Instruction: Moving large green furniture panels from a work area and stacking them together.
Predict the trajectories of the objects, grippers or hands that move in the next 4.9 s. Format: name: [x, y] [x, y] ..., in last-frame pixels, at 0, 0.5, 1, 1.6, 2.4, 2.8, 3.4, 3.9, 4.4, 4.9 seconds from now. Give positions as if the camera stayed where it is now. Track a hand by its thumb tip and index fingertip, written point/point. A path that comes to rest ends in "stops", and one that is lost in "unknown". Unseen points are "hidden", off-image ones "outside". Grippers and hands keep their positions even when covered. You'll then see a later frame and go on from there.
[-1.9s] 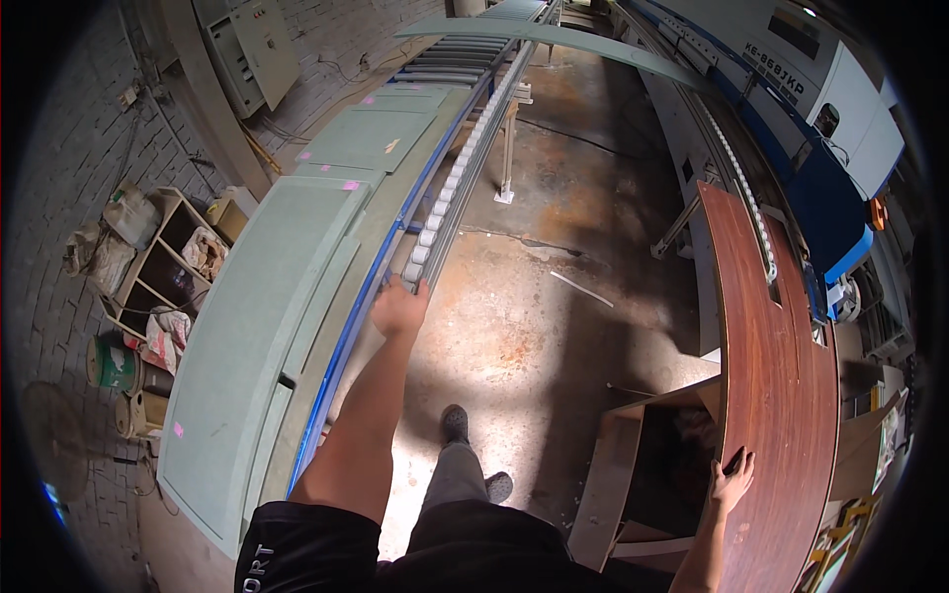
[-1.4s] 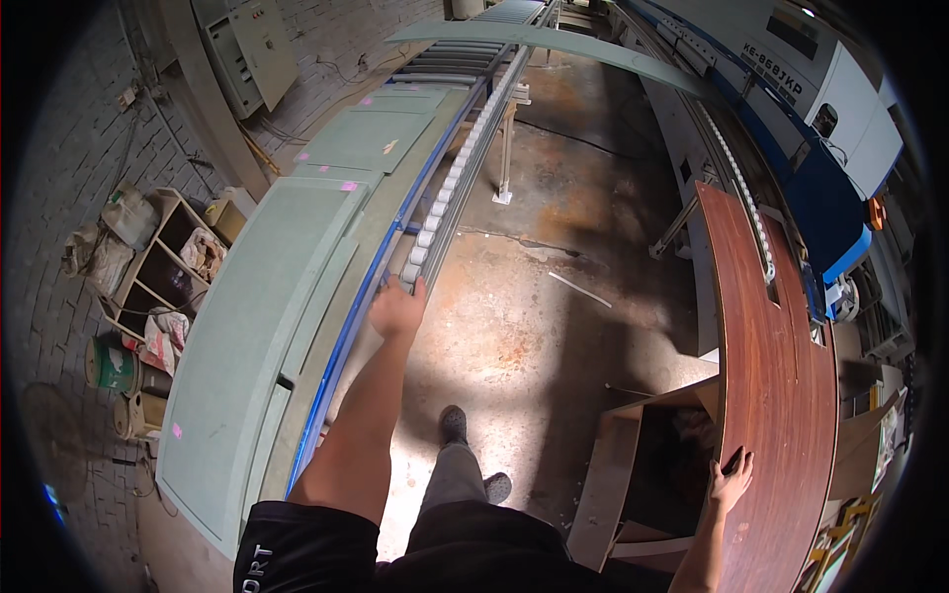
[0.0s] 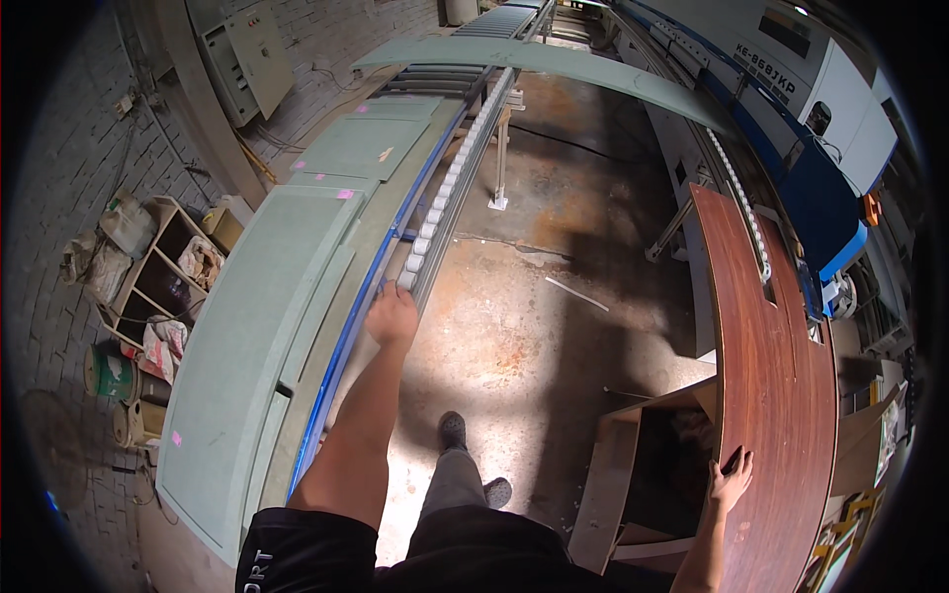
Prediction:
left hand: [400, 288]/[394, 289] [394, 291]/[396, 289] [408, 297]/[405, 288] [400, 288]/[395, 289] [406, 465]/[397, 456] [359, 386]/[358, 384] [429, 291]/[402, 257] [424, 295]/[401, 259] [423, 290]/[402, 262] [418, 277]/[395, 267]

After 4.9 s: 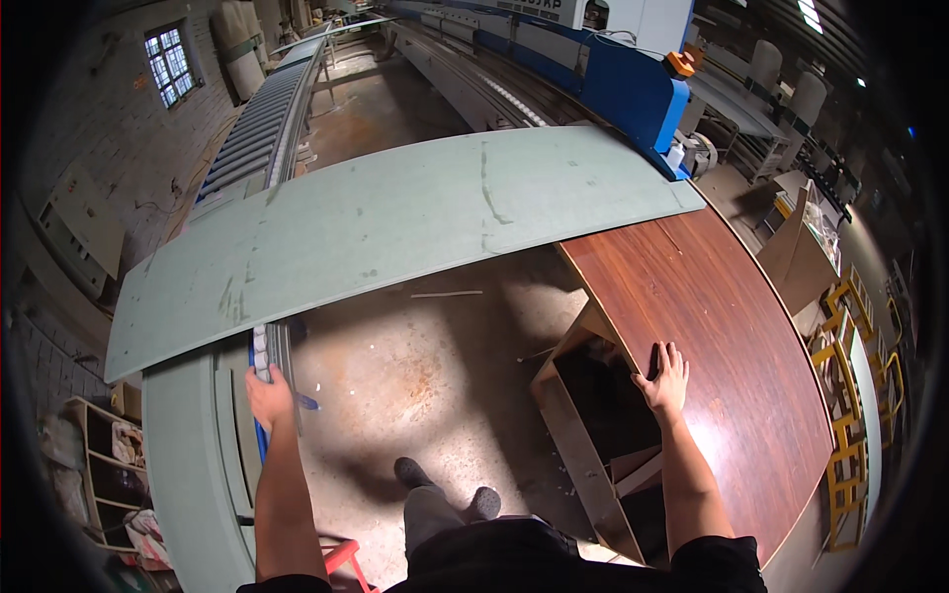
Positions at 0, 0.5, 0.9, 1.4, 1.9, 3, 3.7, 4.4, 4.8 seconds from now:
long green panel with dark smudges: [385, 219] [385, 219] [404, 215] [405, 238] [409, 295] [417, 280] [410, 291] [386, 308] [365, 318]
left hand: [271, 369]/[250, 370] [342, 341]/[340, 339] [327, 281]/[347, 274] [333, 319]/[350, 310] [346, 405]/[366, 396] [240, 385]/[256, 366] [228, 374]/[250, 356] [246, 392]/[262, 373] [252, 393]/[267, 375]
right hand: [635, 377]/[664, 342] [629, 377]/[661, 343] [612, 403]/[644, 364] [610, 399]/[645, 370] [622, 364]/[595, 360] [604, 384]/[581, 369] [622, 413]/[603, 397] [634, 431]/[616, 416] [621, 447]/[601, 468]

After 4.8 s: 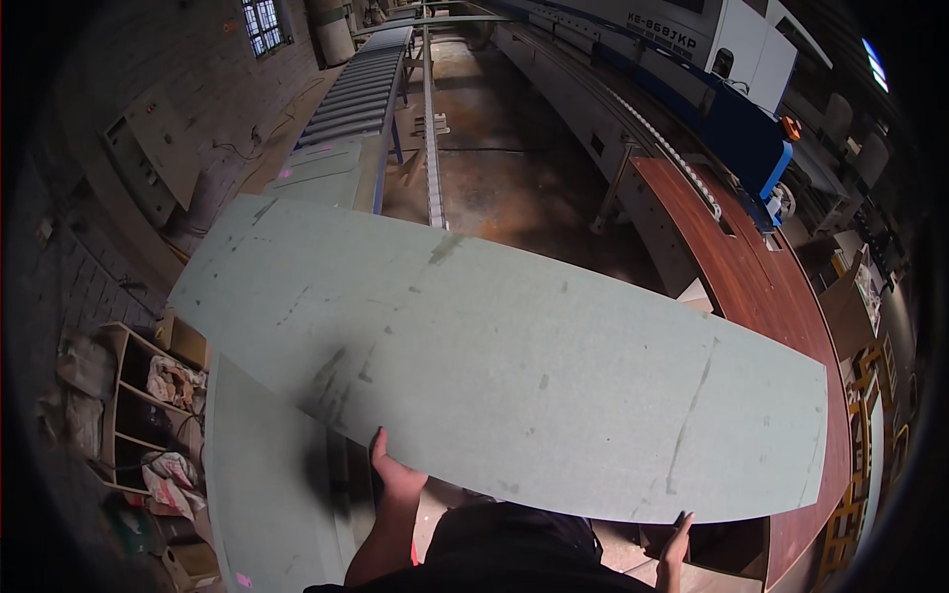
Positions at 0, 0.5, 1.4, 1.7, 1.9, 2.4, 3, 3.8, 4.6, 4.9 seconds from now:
long green panel with dark smudges: [512, 371] [495, 369] [488, 371] [469, 377] [443, 402] [407, 432] [404, 444] [400, 470] [395, 472] [415, 483]
left hand: [383, 430]/[399, 411] [378, 438]/[392, 419] [433, 468]/[448, 455] [406, 479]/[421, 466] [375, 484]/[393, 473] [323, 491]/[350, 484] [325, 491]/[346, 484] [325, 511]/[338, 506] outside outside
right hand: [684, 516]/[663, 527] [685, 353]/[692, 351] [689, 305]/[707, 322] [703, 324]/[717, 335] [699, 359]/[715, 377] [685, 454]/[700, 480] [668, 471]/[688, 490] [626, 498]/[641, 514] [607, 510]/[620, 524] [599, 518]/[612, 532]

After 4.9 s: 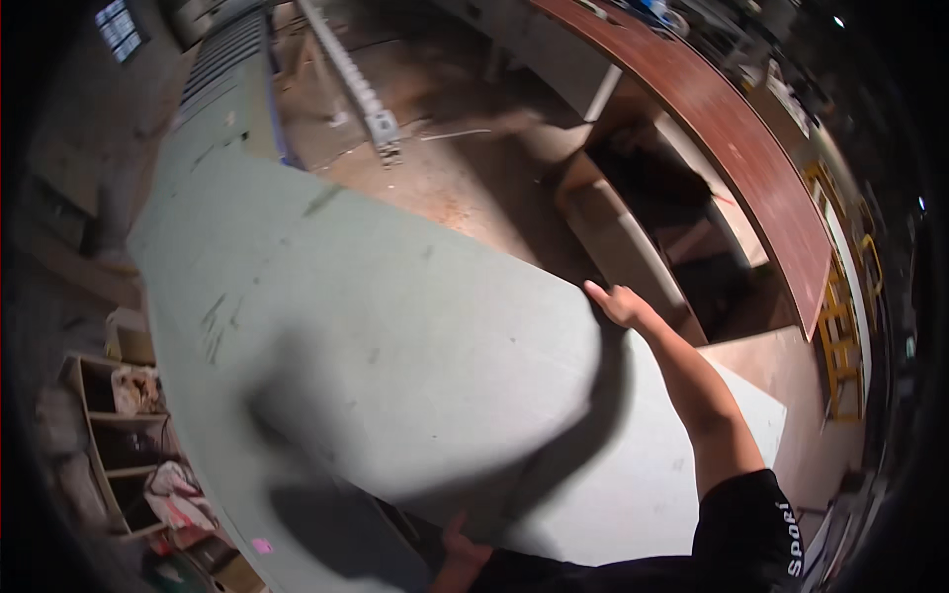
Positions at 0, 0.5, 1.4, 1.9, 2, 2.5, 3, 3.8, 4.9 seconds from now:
long green panel with dark smudges: [371, 323] [398, 342] [394, 373] [383, 366] [376, 363] [402, 398] [391, 440] [314, 482] [226, 406]
left hand: [463, 510]/[481, 501] [460, 518]/[472, 510] [428, 538]/[427, 517] [434, 522]/[448, 502] [436, 525]/[450, 504] [436, 516]/[448, 491] outside outside [308, 587]/[296, 576]
right hand: [585, 284]/[607, 308] [581, 318]/[585, 323] [720, 516]/[720, 525] [748, 503]/[736, 508] [755, 506]/[743, 509] [741, 526]/[737, 510] [729, 535]/[716, 524] outside outside

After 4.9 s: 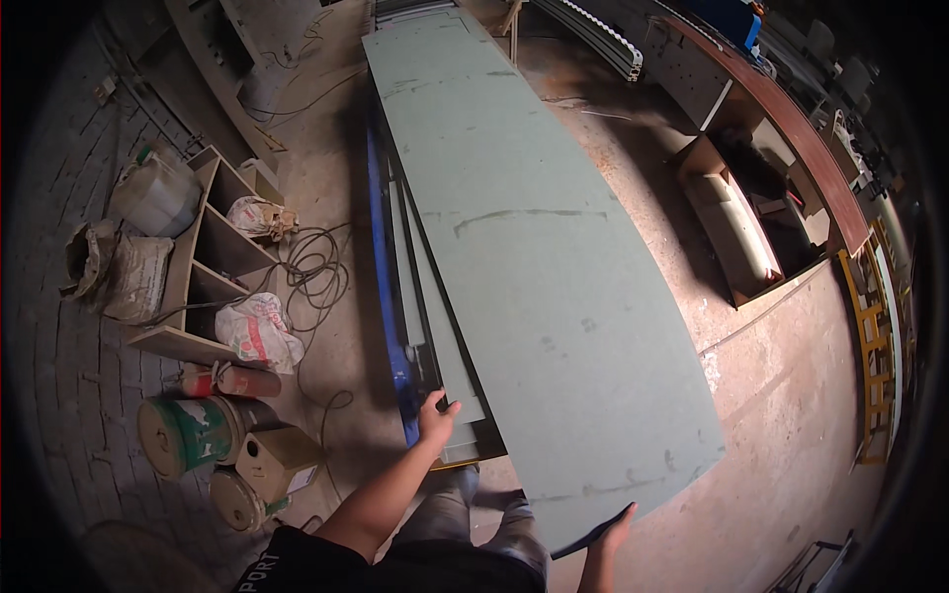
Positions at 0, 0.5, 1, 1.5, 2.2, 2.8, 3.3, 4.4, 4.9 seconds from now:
long green panel with dark smudges: [489, 163] [448, 110] [449, 102] [457, 103] [456, 99] [460, 100] [456, 103] [477, 107] [456, 124]
left hand: [459, 404]/[444, 391] [447, 409]/[447, 401] [455, 390]/[436, 370] [445, 394]/[427, 372] [440, 381]/[427, 359] [462, 408]/[425, 382] [451, 421]/[432, 420] [456, 433]/[427, 420] [459, 476]/[430, 460]
right hand: [637, 505]/[618, 499] [571, 432]/[550, 441] [604, 413]/[630, 418] [653, 354]/[663, 369] [652, 355]/[661, 372] [652, 354]/[654, 376] [654, 361]/[654, 387] [644, 374]/[642, 384] [656, 421]/[654, 431]

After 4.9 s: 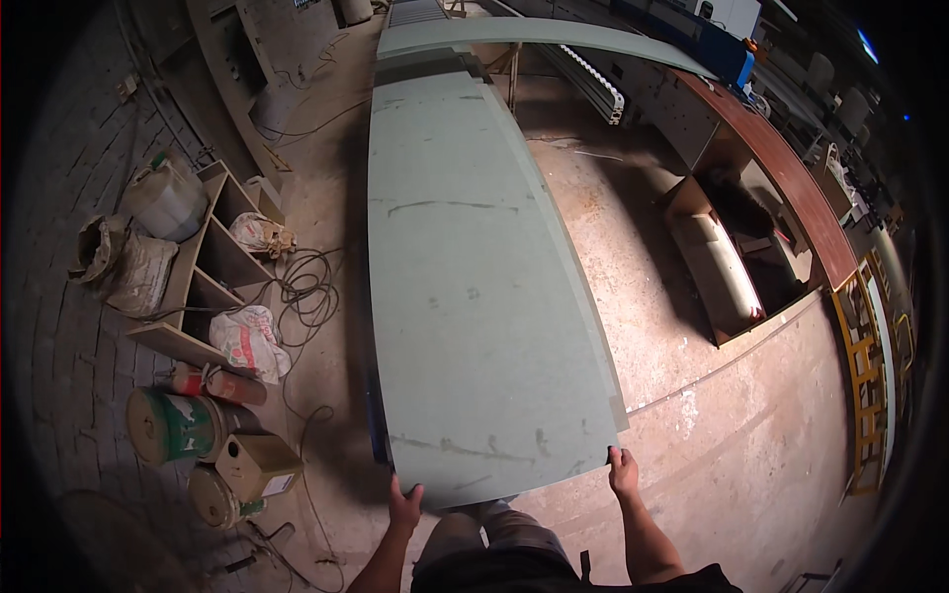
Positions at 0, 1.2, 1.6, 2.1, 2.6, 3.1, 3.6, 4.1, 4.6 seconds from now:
long green panel with dark smudges: [443, 168] [473, 193] [472, 202] [455, 212] [461, 216] [469, 220] [511, 210] [381, 210] [381, 210]
left hand: [422, 486]/[398, 469] [459, 498]/[441, 503] [485, 504]/[468, 512] [439, 511]/[425, 511] [431, 502]/[415, 508] [441, 500]/[410, 492] [542, 519]/[522, 500] [613, 449]/[592, 439] [699, 237]/[682, 231]
right hand: [615, 450]/[614, 461] [647, 438]/[646, 456] [661, 433]/[659, 450] [627, 461]/[627, 479] [622, 461]/[619, 478] [615, 458]/[618, 468] [695, 481]/[690, 486] [744, 412]/[738, 418] [769, 335]/[765, 340]

